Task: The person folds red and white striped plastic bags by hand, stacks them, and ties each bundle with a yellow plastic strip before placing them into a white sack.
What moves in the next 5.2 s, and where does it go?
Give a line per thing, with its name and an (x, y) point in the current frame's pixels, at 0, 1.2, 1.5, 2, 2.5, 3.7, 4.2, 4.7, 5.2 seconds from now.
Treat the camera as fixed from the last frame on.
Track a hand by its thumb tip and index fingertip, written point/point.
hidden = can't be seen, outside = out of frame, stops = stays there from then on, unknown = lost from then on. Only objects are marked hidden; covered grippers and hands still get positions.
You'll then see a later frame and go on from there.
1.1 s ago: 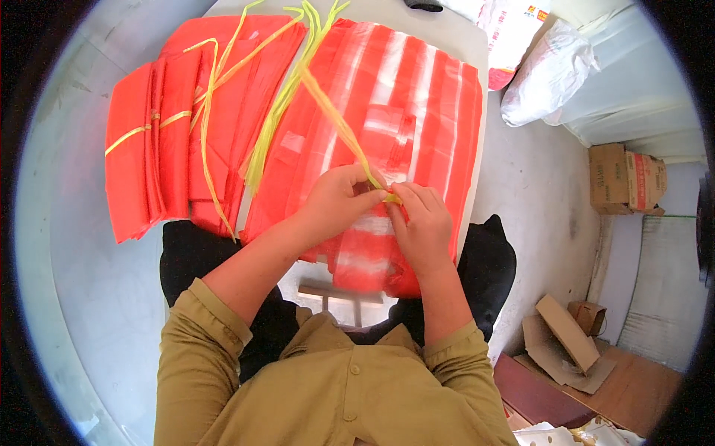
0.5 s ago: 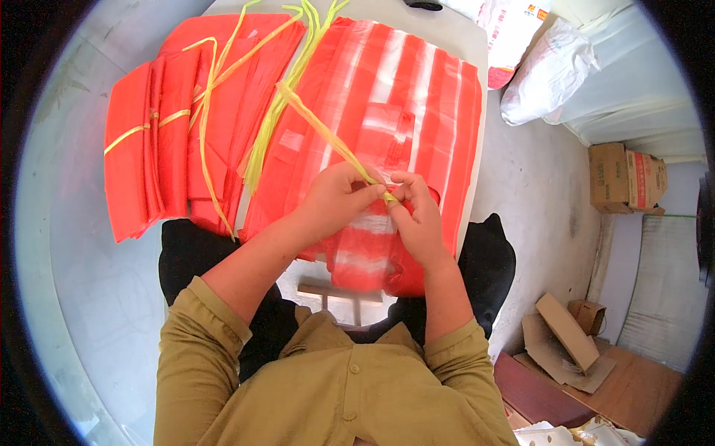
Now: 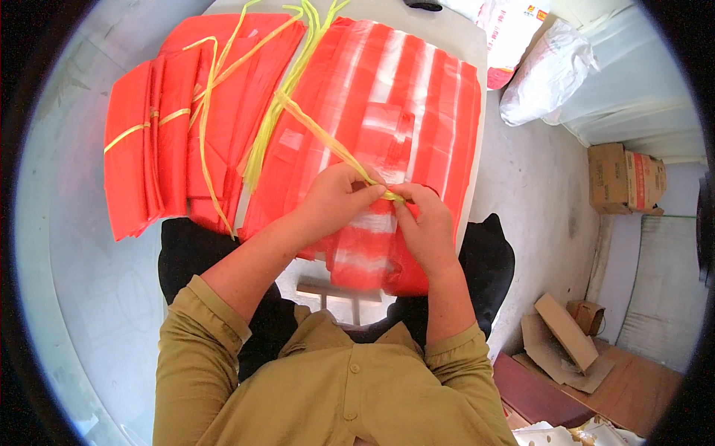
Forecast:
yellow plastic strip: (372, 183) (370, 180) (371, 181) (371, 185) (367, 186) (362, 182) (388, 183) (391, 187) (394, 198)
left hand: (380, 190)/(380, 189) (380, 186)/(382, 186) (381, 188)/(382, 188) (377, 189)/(375, 185) (358, 180)/(350, 180) (365, 196)/(366, 186) (376, 194)/(374, 187) (383, 200)/(379, 193) (383, 198)/(379, 195)
right hand: (400, 204)/(397, 190) (393, 206)/(390, 196) (392, 207)/(395, 193) (406, 205)/(410, 194) (420, 210)/(421, 205) (376, 194)/(375, 184) (388, 195)/(389, 187) (396, 191)/(388, 174) (392, 203)/(395, 185)

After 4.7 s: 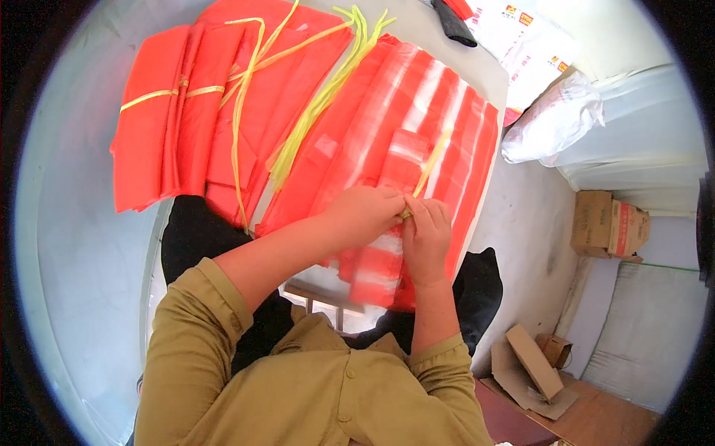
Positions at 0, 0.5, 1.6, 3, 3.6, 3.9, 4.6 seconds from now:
folded red and white striped bag bundle: (391, 216) (396, 218) (380, 211) (404, 208) (398, 208) (397, 212) (517, 327)
yellow plastic strip: (408, 209) (407, 218) (383, 204) (395, 199) (400, 204) (400, 205) (516, 329)
left hand: (398, 219)/(394, 212) (398, 217)/(393, 214) (384, 223)/(384, 208) (383, 260)/(377, 230) (373, 262)/(371, 243) (376, 273)/(373, 250) (312, 277)/(307, 267)
right hand: (411, 213)/(409, 196) (404, 223)/(410, 207) (430, 226)/(424, 203) (390, 186)/(401, 155) (415, 156)/(432, 136) (414, 235)/(431, 210) (500, 351)/(522, 323)

